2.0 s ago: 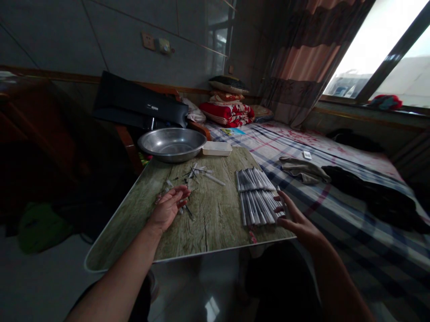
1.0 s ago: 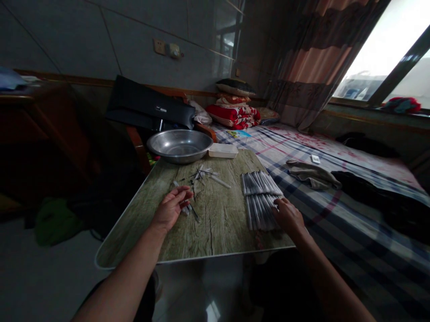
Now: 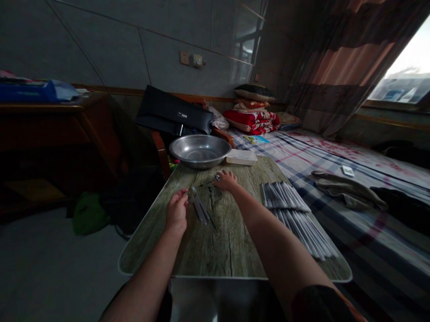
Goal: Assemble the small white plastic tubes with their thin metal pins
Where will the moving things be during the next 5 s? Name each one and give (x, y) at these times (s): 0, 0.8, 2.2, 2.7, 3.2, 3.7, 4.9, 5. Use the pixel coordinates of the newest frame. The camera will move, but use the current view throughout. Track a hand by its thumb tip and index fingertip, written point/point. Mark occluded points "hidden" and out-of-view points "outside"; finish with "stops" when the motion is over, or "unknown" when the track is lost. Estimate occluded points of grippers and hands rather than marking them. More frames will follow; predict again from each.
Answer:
translucent white pen tube: (234, 194) (222, 199) (228, 209) (228, 203) (212, 192) (208, 202) (203, 209) (204, 212)
left hand: (189, 196)/(187, 191) (201, 199)/(200, 191) (223, 222)/(226, 223) (229, 211)/(226, 204) (212, 198)/(211, 193) (210, 203)/(210, 199) (211, 211)/(210, 208) (212, 214)/(212, 211)
right hand: (212, 183)/(217, 174) (226, 201)/(222, 191) (237, 211)/(235, 210) (235, 204)/(236, 202) (257, 219)/(251, 219) (241, 214)/(237, 212) (261, 209)/(260, 205) (262, 207)/(262, 204)

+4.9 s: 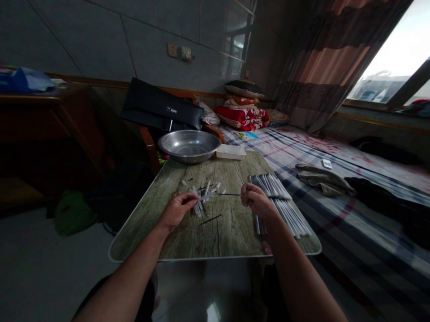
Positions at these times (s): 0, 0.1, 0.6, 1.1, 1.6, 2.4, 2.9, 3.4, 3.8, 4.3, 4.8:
translucent white pen tube: (191, 199) (193, 202) (196, 209) (197, 192) (193, 207) (200, 204) (204, 202) (203, 203) (203, 204) (204, 209) (204, 208)
thin dark pin refill: (230, 194) (230, 194) (219, 199) hidden hidden hidden hidden hidden hidden hidden hidden
left hand: (199, 201)/(199, 199) (201, 204)/(201, 201) (205, 211)/(208, 208) (200, 201)/(197, 185) (199, 207)/(193, 185) (206, 209)/(211, 201) (210, 206)/(215, 199) (207, 205)/(212, 201) (207, 207)/(212, 206) stops
right hand: (245, 197)/(245, 194) (246, 195)/(247, 193) (238, 189)/(234, 190) (227, 196)/(222, 192) (220, 203)/(213, 194) (217, 201)/(215, 202) (219, 195)/(216, 194) (218, 199)/(216, 200) (217, 201)/(215, 200) (216, 196)/(220, 208) (217, 200)/(220, 208)

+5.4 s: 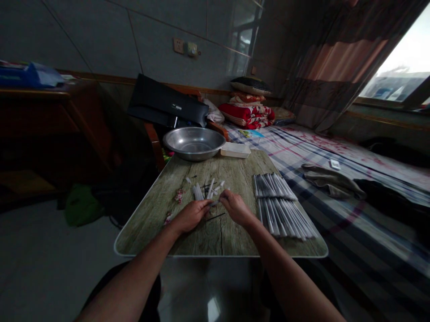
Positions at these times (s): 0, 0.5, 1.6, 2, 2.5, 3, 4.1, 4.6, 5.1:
translucent white pen tube: (209, 205) (209, 205) (194, 196) (203, 206) (207, 209) (195, 193) (198, 193) (198, 195) (201, 196)
small clear pen cap: hidden hidden hidden hidden (221, 190) (217, 192) (216, 196) (215, 201) (217, 203)
left hand: (212, 207)/(217, 203) (210, 207)/(217, 203) (200, 198)/(203, 194) (208, 205)/(211, 201) (214, 205)/(217, 207) (194, 193)/(192, 190) (196, 191)/(196, 191) (198, 191)/(197, 193) (200, 193)/(199, 195)
right hand: (221, 199)/(219, 202) (223, 195)/(224, 207) (235, 201)/(228, 188) (230, 198)/(227, 200) (226, 189)/(225, 186) (224, 192)/(222, 189) (215, 200)/(215, 197) (214, 204)/(210, 204) (215, 206)/(213, 208)

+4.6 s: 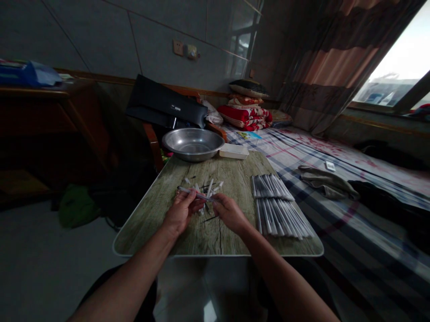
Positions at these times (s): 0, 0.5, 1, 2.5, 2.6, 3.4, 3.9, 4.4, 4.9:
translucent white pen tube: (198, 195) (200, 196) (216, 201) hidden hidden hidden hidden hidden hidden
translucent white pen tube: (210, 187) (210, 187) (210, 187) (210, 187) (210, 187) (202, 186) (196, 186) (192, 191) (183, 191)
left hand: (197, 191)/(197, 193) (200, 193)/(199, 195) (209, 202)/(211, 200) (189, 190)/(188, 189) (187, 189)/(186, 188) (182, 190)/(182, 189) (193, 191)/(193, 186) (182, 190)/(182, 188) (182, 190)/(181, 190)
right hand: (214, 204)/(210, 204) (215, 206)/(212, 208) (227, 216)/(225, 216) (256, 210)/(254, 208) (241, 213)/(240, 212) (212, 191)/(208, 192) (200, 188)/(196, 186) (215, 183)/(212, 183) (218, 191)/(214, 189)

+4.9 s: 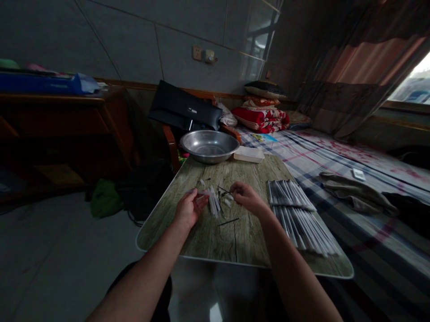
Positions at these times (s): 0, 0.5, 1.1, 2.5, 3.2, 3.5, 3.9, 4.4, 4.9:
thin dark pin refill: (227, 193) (227, 200) (227, 204) hidden hidden hidden hidden hidden hidden
left hand: (198, 192)/(197, 192) (200, 191)/(200, 191) (209, 194)/(209, 193) (201, 192)/(202, 190) stops
right hand: (234, 195)/(230, 193) (239, 208)/(234, 204) (235, 209)/(229, 202) (224, 189)/(222, 185) (222, 192)/(223, 191) (223, 190)/(223, 197) (223, 192)/(223, 191) (220, 194)/(221, 195) (220, 193)/(221, 199)

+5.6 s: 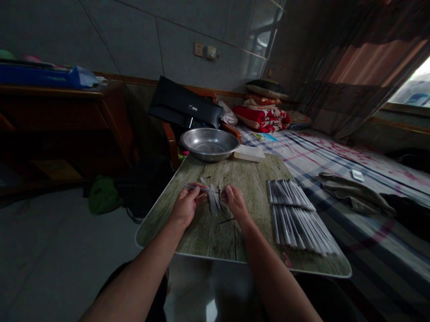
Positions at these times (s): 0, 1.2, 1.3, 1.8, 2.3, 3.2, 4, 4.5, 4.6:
translucent white pen tube: (202, 188) (192, 199) (192, 199) (202, 211) (213, 202) (214, 201) (214, 200) (222, 185) (227, 182)
small clear pen cap: hidden hidden (231, 195) (229, 186) (222, 193) (218, 196) (218, 196) hidden hidden
left hand: (200, 187)/(198, 186) (195, 189)/(198, 191) (195, 189)/(197, 191) (210, 197)/(214, 198) (217, 200)/(220, 201) (215, 203)/(218, 208) (217, 202)/(218, 206) (206, 198)/(205, 183) (206, 198)/(203, 182)
right hand: (226, 187)/(223, 194) (234, 192)/(232, 192) (230, 197)/(230, 197) (228, 187)/(228, 184) (223, 190)/(223, 191) (219, 195)/(218, 196) (219, 194)/(218, 195) (235, 187)/(238, 185) (241, 195)/(245, 193)

